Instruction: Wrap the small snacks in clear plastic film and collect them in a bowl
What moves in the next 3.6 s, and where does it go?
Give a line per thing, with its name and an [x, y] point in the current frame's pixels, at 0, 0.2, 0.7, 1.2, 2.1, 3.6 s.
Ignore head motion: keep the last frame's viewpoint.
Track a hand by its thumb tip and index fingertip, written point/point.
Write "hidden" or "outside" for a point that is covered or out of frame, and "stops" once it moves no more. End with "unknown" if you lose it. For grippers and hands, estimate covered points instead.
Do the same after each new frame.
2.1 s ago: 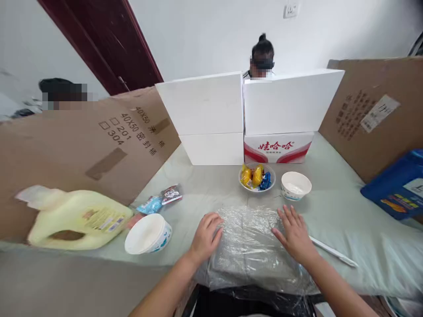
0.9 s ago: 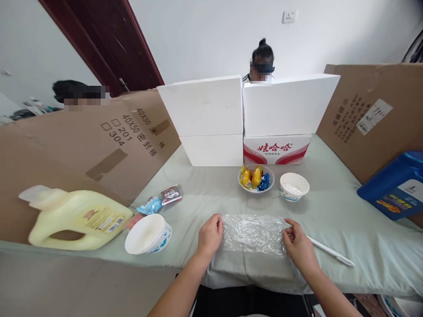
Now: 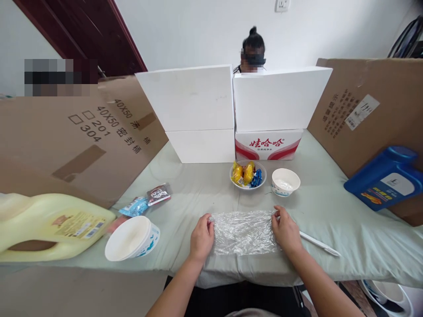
clear plastic film sheet: [244, 232] [243, 231] [250, 233] [243, 235] [246, 243] [247, 232]
left hand: [211, 222]/[211, 216] [210, 223]/[211, 216] [255, 241]/[252, 219] [231, 239]/[229, 218] [203, 258]/[209, 264] [226, 249]/[227, 224]
right hand: [275, 215]/[274, 207] [274, 214]/[272, 209] [276, 215]/[272, 209] [255, 233]/[253, 215] [286, 271]/[278, 262] [265, 252]/[267, 224]

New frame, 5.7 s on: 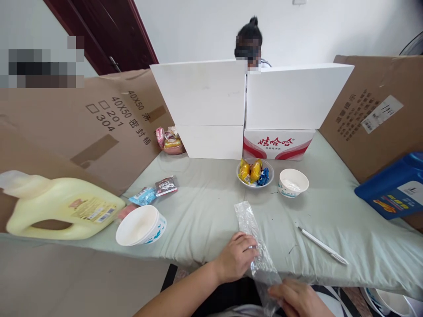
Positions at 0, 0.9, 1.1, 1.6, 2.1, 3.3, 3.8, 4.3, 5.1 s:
clear plastic film sheet: [259, 251] [245, 225] [240, 224] [235, 221] [243, 221] [257, 238] [252, 233] stops
left hand: [253, 257]/[260, 255] [245, 251]/[254, 236] [245, 250]/[255, 238] [246, 239]/[248, 233] [241, 229]/[244, 223] [252, 243]/[262, 229] [244, 235]/[253, 214] [252, 235]/[256, 229] [251, 235]/[257, 222]
right hand: [280, 292]/[268, 293] [238, 210]/[237, 210] [236, 208]/[237, 209] [234, 209]/[236, 210] [253, 239]/[250, 227] [262, 258]/[254, 260] [255, 223]/[255, 226] [259, 221]/[257, 221] [247, 247]/[249, 222]

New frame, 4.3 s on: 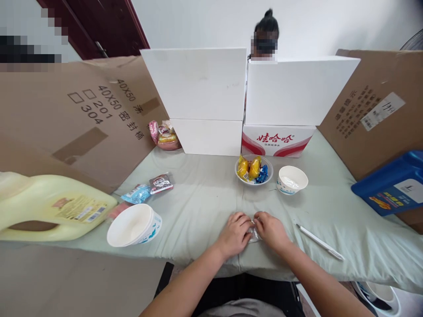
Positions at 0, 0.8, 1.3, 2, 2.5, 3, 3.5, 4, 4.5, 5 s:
clear plastic film sheet: [254, 232] [252, 229] [251, 228] [294, 173] [287, 179] hidden hidden hidden hidden hidden
brown snack packet: [161, 183] [161, 183] [161, 183] [161, 183] [161, 183] [158, 183] [188, 179] [237, 209] [252, 215] [251, 214]
clear plastic film wrapper: hidden hidden hidden hidden hidden hidden hidden [237, 209] [252, 214] [252, 213]
white utility knife: [321, 242] [321, 242] [321, 242] [321, 242] [321, 242] [321, 242] [321, 242] [321, 242] [321, 242] [274, 218]
left hand: [251, 233]/[255, 228] [250, 234]/[256, 220] [233, 231]/[234, 214] [232, 231]/[235, 215] [235, 234]/[236, 217] [181, 181]/[168, 175] [194, 182]/[186, 177] [235, 208]/[231, 193] [234, 221]/[245, 225] [245, 225]/[246, 214]
right hand: [258, 220]/[255, 220] [246, 245]/[248, 221] [243, 253]/[245, 223] [293, 179]/[289, 178] [288, 177]/[287, 180] [299, 242]/[296, 229] [300, 242]/[298, 230] [301, 240]/[298, 230] [304, 242]/[302, 228] [273, 221]/[265, 215]

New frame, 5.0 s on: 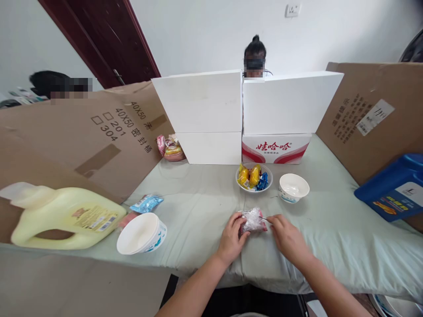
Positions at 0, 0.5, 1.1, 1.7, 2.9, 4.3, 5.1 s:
brown snack packet: [252, 221] [253, 221] [245, 224] [248, 227] [239, 226] [258, 186] [258, 186]
clear plastic film wrapper: [253, 220] [253, 220] [234, 222] [243, 225] [244, 244] [247, 244] [248, 241]
white utility knife: [274, 225] [300, 231] [313, 240] stops
left hand: [246, 232]/[247, 221] [254, 230]/[249, 213] [224, 221]/[222, 225] [242, 227]/[246, 224] [235, 227]/[235, 215] [241, 236]/[244, 223] [215, 268]/[221, 270]
right hand: [274, 227]/[267, 222] [298, 231]/[295, 226] [255, 224]/[250, 218] [273, 229]/[269, 222] [244, 240]/[237, 217] [247, 215]/[240, 206] [283, 278]/[273, 273]

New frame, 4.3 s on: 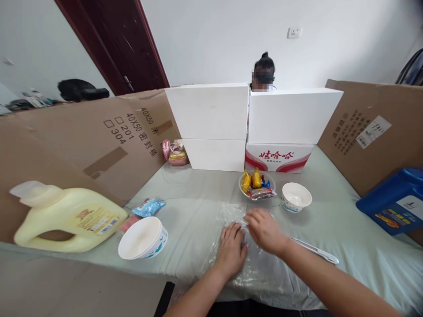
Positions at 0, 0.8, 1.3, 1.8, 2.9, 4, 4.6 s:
clear plastic film wrapper: [250, 253] [252, 250] [252, 242] [256, 237] [245, 244] [247, 239] [250, 235]
left hand: [243, 244]/[247, 232] [217, 278]/[223, 280] [225, 222]/[229, 222] [240, 226]/[242, 218] [212, 262]/[220, 259] [218, 227]/[219, 223] [231, 249]/[231, 228]
right hand: [250, 223]/[244, 214] [287, 290]/[277, 285] [283, 235]/[280, 232] [277, 229]/[278, 232] [286, 276]/[278, 267] [277, 240]/[277, 235] [264, 254]/[269, 230]

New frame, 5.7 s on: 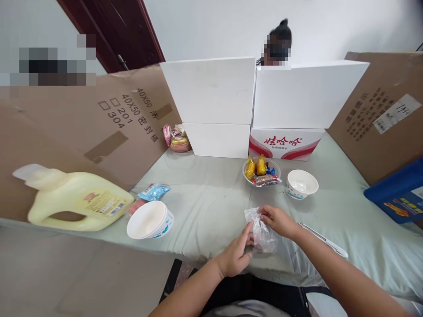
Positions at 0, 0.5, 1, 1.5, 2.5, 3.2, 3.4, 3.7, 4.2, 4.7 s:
clear plastic film wrapper: [260, 232] [260, 231] [256, 228] [257, 234] [257, 233] [257, 245] [257, 242] [255, 232] [255, 228] [257, 228]
left hand: [251, 259]/[253, 222] [254, 257]/[266, 244] [245, 218]/[252, 219] [248, 218]/[257, 218] [251, 225]/[262, 220] [255, 230]/[261, 223] [255, 228]/[261, 222] [253, 227]/[261, 217] [248, 227]/[259, 211] [254, 229]/[252, 230]
right hand: [262, 217]/[258, 215] [255, 213]/[254, 212] [255, 214]/[253, 211] [264, 234]/[264, 224] [269, 270]/[258, 252] [265, 268]/[256, 264] [266, 259]/[257, 260] [262, 229]/[257, 228] [259, 221]/[259, 223] [265, 217]/[265, 219]

